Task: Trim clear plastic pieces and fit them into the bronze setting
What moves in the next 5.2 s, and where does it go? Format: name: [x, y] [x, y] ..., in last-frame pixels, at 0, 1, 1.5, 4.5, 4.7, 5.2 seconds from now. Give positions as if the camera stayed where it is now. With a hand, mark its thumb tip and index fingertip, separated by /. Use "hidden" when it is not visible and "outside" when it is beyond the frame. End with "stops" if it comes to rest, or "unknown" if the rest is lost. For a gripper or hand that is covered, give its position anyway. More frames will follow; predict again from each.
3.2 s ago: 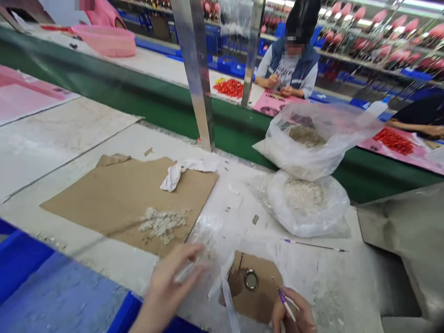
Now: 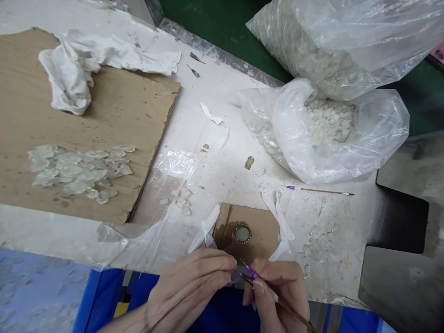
thin wooden stick with purple needle tip: [279, 300] [287, 293] [291, 290] hidden [283, 285] [273, 288]
small clear plastic piece: [234, 276] [231, 283] [219, 276] [234, 285] [228, 275] [223, 266]
left hand: [213, 273]/[232, 280] [234, 288]/[237, 280] [219, 281]/[222, 270] [235, 288]/[236, 290] [224, 273]/[229, 285] [223, 262]/[225, 282]

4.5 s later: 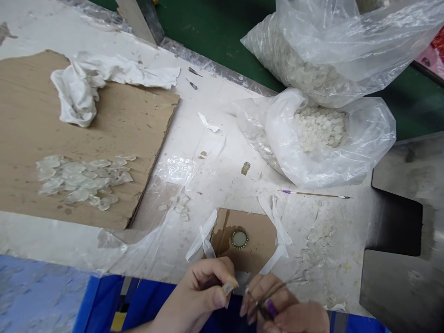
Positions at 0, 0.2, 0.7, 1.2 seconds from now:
thin wooden stick with purple needle tip: hidden [277, 287] [268, 292] [275, 292]
small clear plastic piece: [228, 288] [223, 278] [218, 269] [220, 270]
left hand: [227, 289]/[230, 293] [218, 276]/[223, 288] [216, 264]/[220, 285] [219, 267]/[223, 284]

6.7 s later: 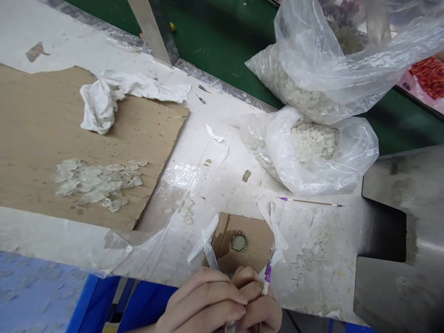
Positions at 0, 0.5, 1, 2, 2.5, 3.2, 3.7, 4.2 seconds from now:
thin wooden stick with purple needle tip: [265, 291] [290, 286] [276, 295] [270, 294] [296, 302] [304, 316] [305, 315] [297, 299]
small clear plastic piece: [230, 327] [218, 303] [211, 293] [219, 285] [222, 295] [227, 310] [228, 310] [228, 314]
left hand: [234, 311]/[242, 311] [226, 324]/[241, 283] [217, 304]/[227, 275] [208, 275]/[223, 270] unknown
right hand: [223, 325]/[218, 321] [295, 274]/[270, 244] [257, 259]/[256, 269] [254, 261]/[249, 273] [279, 313]/[262, 305] [272, 315]/[259, 303] [274, 318]/[260, 306] [250, 319]/[254, 290]

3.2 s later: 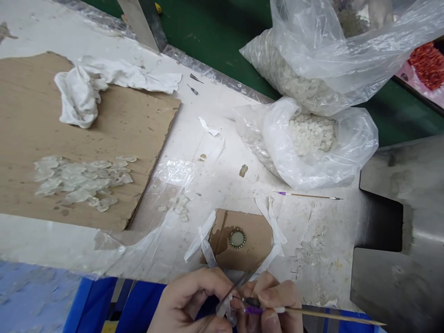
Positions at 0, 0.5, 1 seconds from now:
thin wooden stick with purple needle tip: [305, 312] [306, 311] [299, 295]
left hand: outside/[225, 306] [232, 331]/[232, 303] [231, 324]/[229, 297]
right hand: [272, 312]/[258, 301] [274, 315]/[259, 304] [250, 317]/[253, 287]

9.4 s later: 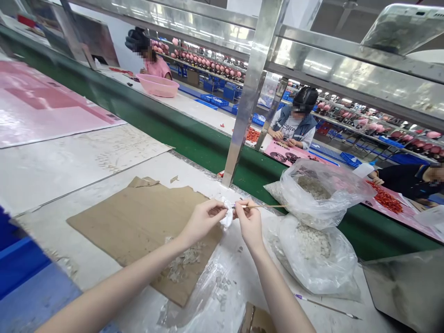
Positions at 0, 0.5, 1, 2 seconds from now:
thin wooden stick with purple needle tip: hidden [273, 222] [258, 216] [293, 239]
white cloth rag: [225, 209] [218, 212] [225, 218] [212, 212]
left hand: [228, 209]/[229, 204] [217, 196]/[217, 190] [227, 219]/[230, 212] [208, 200]/[205, 201]

